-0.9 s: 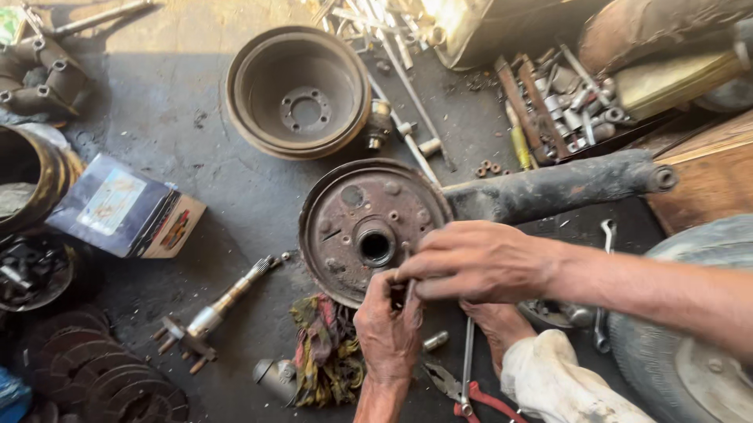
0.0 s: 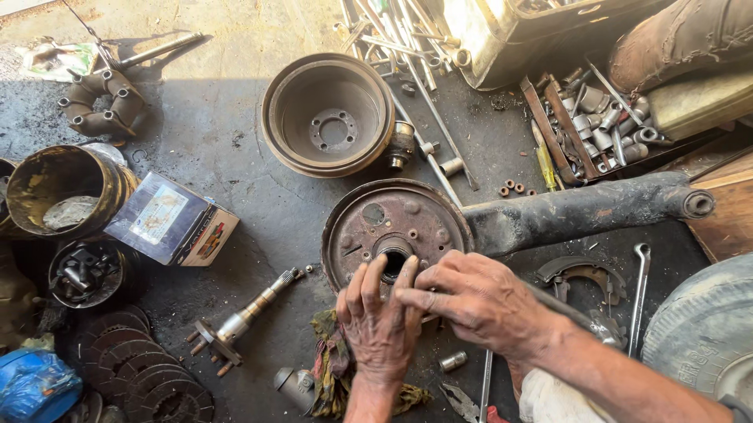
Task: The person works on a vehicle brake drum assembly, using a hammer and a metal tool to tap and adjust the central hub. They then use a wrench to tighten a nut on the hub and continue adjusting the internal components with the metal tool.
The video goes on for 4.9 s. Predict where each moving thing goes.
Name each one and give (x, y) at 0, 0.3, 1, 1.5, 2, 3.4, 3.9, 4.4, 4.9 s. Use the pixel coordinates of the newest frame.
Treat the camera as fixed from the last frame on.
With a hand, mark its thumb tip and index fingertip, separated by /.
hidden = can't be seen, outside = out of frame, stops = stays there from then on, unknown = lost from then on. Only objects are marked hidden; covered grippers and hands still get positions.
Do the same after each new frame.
thin metal hand tool: (420, 277) (429, 277) (446, 233) (432, 236) hidden hidden (403, 256) (448, 236) (468, 237)
left hand: (416, 290)/(409, 261) (423, 270)/(418, 249) (429, 270)/(414, 259) (419, 329)/(405, 309) (389, 349)/(379, 332) (413, 238)/(407, 241) (414, 257)/(403, 224) (416, 243)/(404, 232) (417, 239)/(404, 236)
right hand: (437, 306)/(403, 294) (453, 304)/(447, 310) (462, 231)/(454, 218) (432, 228)/(419, 220) (420, 252)/(401, 244) (413, 259)/(378, 252) (418, 269)/(410, 268) (462, 233)/(454, 217) (485, 225)/(477, 213)

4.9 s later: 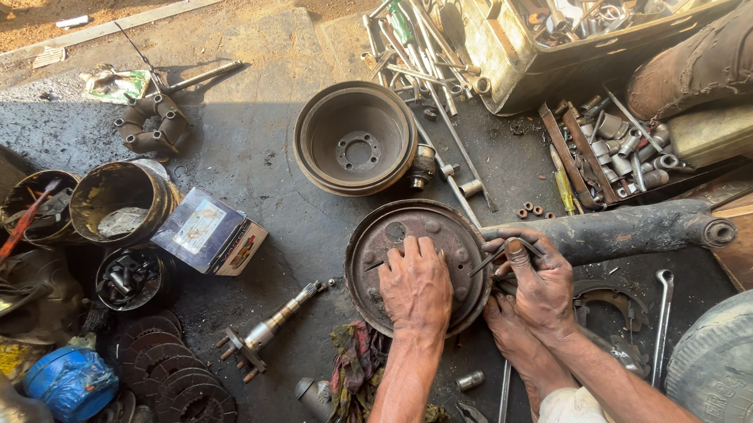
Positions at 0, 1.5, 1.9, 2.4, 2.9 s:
thin metal hand tool: (491, 257) (514, 255) (510, 261) stops
right hand: (508, 247)/(500, 234) (490, 254)/(498, 240) (489, 248)/(495, 254) stops

